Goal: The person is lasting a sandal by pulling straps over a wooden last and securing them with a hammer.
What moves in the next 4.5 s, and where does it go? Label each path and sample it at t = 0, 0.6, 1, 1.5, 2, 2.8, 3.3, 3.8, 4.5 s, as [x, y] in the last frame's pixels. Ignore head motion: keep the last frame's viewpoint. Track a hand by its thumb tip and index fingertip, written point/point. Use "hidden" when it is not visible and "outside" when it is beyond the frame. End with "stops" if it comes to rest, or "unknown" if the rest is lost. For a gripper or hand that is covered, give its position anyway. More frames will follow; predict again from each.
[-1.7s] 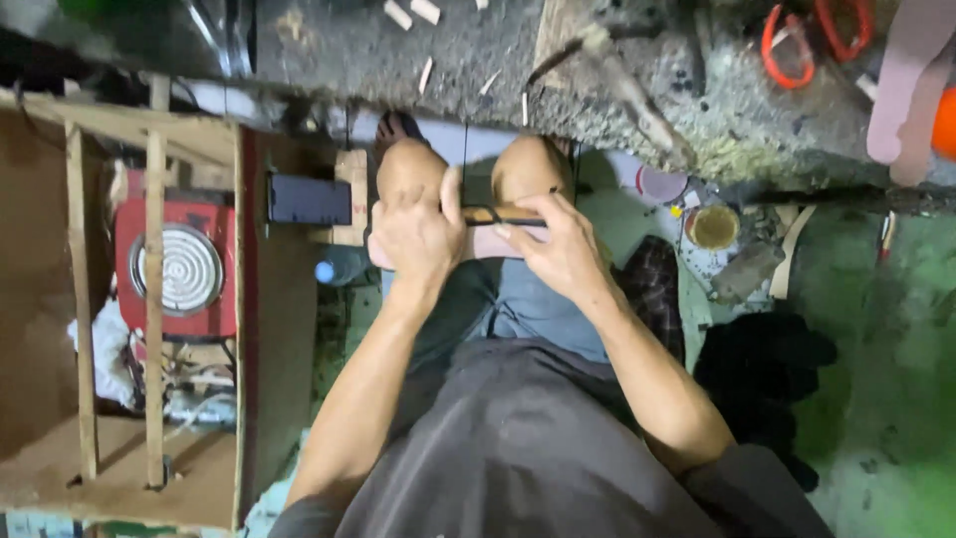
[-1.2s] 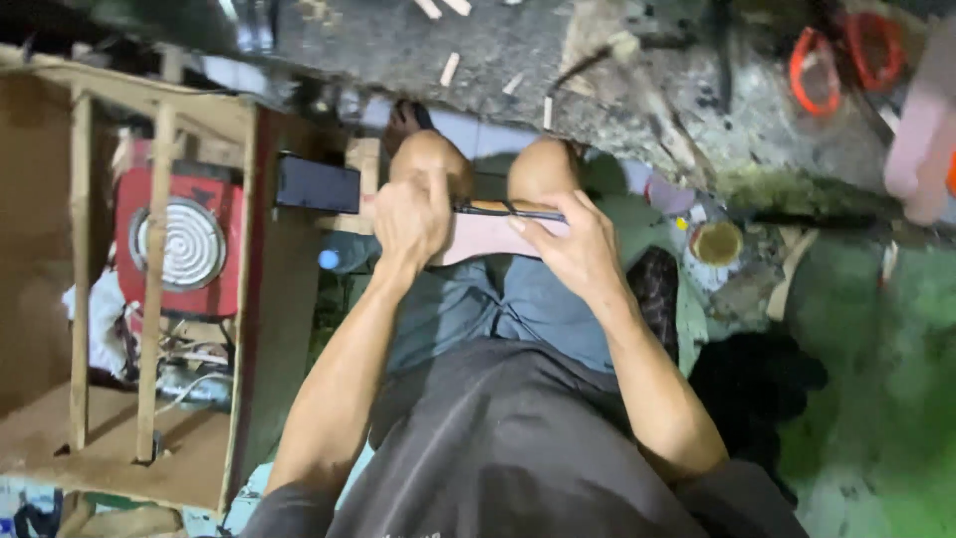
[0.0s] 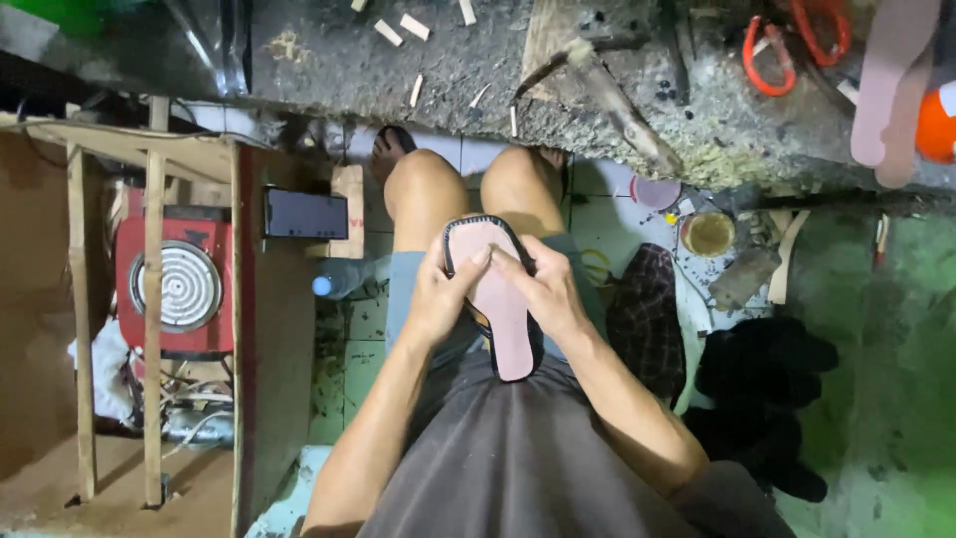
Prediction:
black strappy sandal with pink underside: [497, 296] [467, 290] [407, 266] [390, 278] [332, 224] [937, 98] hidden hidden hidden
wooden shoe last: [478, 314] [510, 301] [433, 267] [438, 302] [465, 337] [527, 369] [515, 360] [511, 356] [492, 358]
black sandal footbed with tan underside: hidden hidden hidden hidden hidden hidden hidden outside [521, 199]
pink insole: hidden hidden hidden hidden hidden outside outside outside [493, 229]
left hand: [481, 254]/[470, 221] [411, 203]/[430, 211] [320, 183]/[377, 165] [363, 225]/[373, 212] [401, 265]/[363, 233] [527, 317]/[525, 262] [513, 294]/[504, 263] [505, 283]/[501, 258] [411, 228]/[516, 183]
right hand: [492, 257]/[495, 256] [509, 268]/[489, 254] [455, 315]/[478, 242] [457, 351]/[434, 264] [509, 386]/[473, 290] [828, 312]/[865, 261] outside outside [539, 340]/[541, 302]

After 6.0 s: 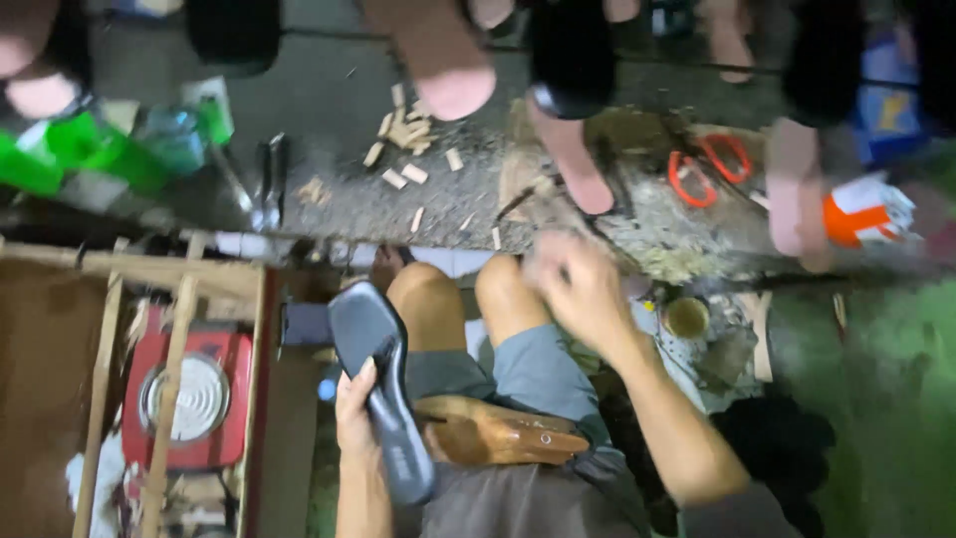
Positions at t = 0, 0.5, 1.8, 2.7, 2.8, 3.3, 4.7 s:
wooden shoe last: [496, 433] [475, 369] [480, 317] [509, 384] [511, 385] [479, 356] [463, 371]
black sandal footbed with tan underside: [382, 392] [400, 391] [472, 341] [531, 409] [528, 412] [474, 434] hidden
left hand: [369, 368]/[366, 345] [417, 365]/[407, 314] [391, 371]/[379, 364] [507, 437]/[507, 343] [514, 437]/[505, 347] [498, 394]/[464, 327] [264, 200]/[260, 210]
right hand: [532, 280]/[535, 242] [499, 398]/[502, 338] [536, 336]/[540, 308] [561, 344]/[562, 327] [567, 341]/[570, 328] [532, 371]/[534, 349] [520, 402]/[514, 361]

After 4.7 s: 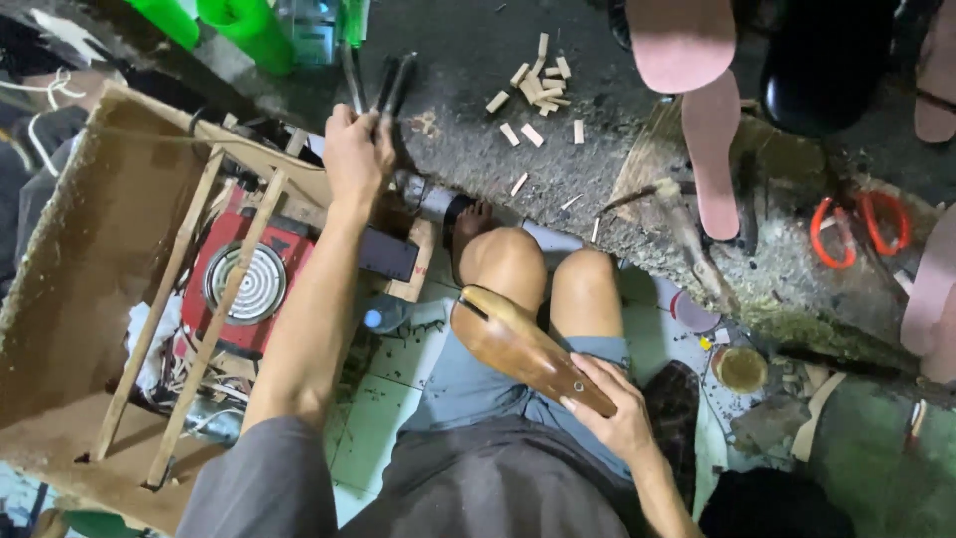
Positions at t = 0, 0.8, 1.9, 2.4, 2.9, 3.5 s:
wooden shoe last: [526, 351] [527, 350] [508, 339] [515, 355] [559, 393] [556, 380]
pink insole: [713, 152] [713, 152] [713, 152] [713, 152] [713, 152] [794, 151]
left hand: [381, 118]/[374, 126] [403, 156]/[367, 121] [475, 313]/[504, 291] [501, 335]/[533, 312] [569, 359]/[586, 363] [566, 346]/[579, 350]
right hand: [568, 399]/[576, 357] [567, 393]/[578, 353] [530, 422]/[580, 379] [710, 369]/[705, 355] [746, 206]/[748, 191] [809, 209]/[809, 189]

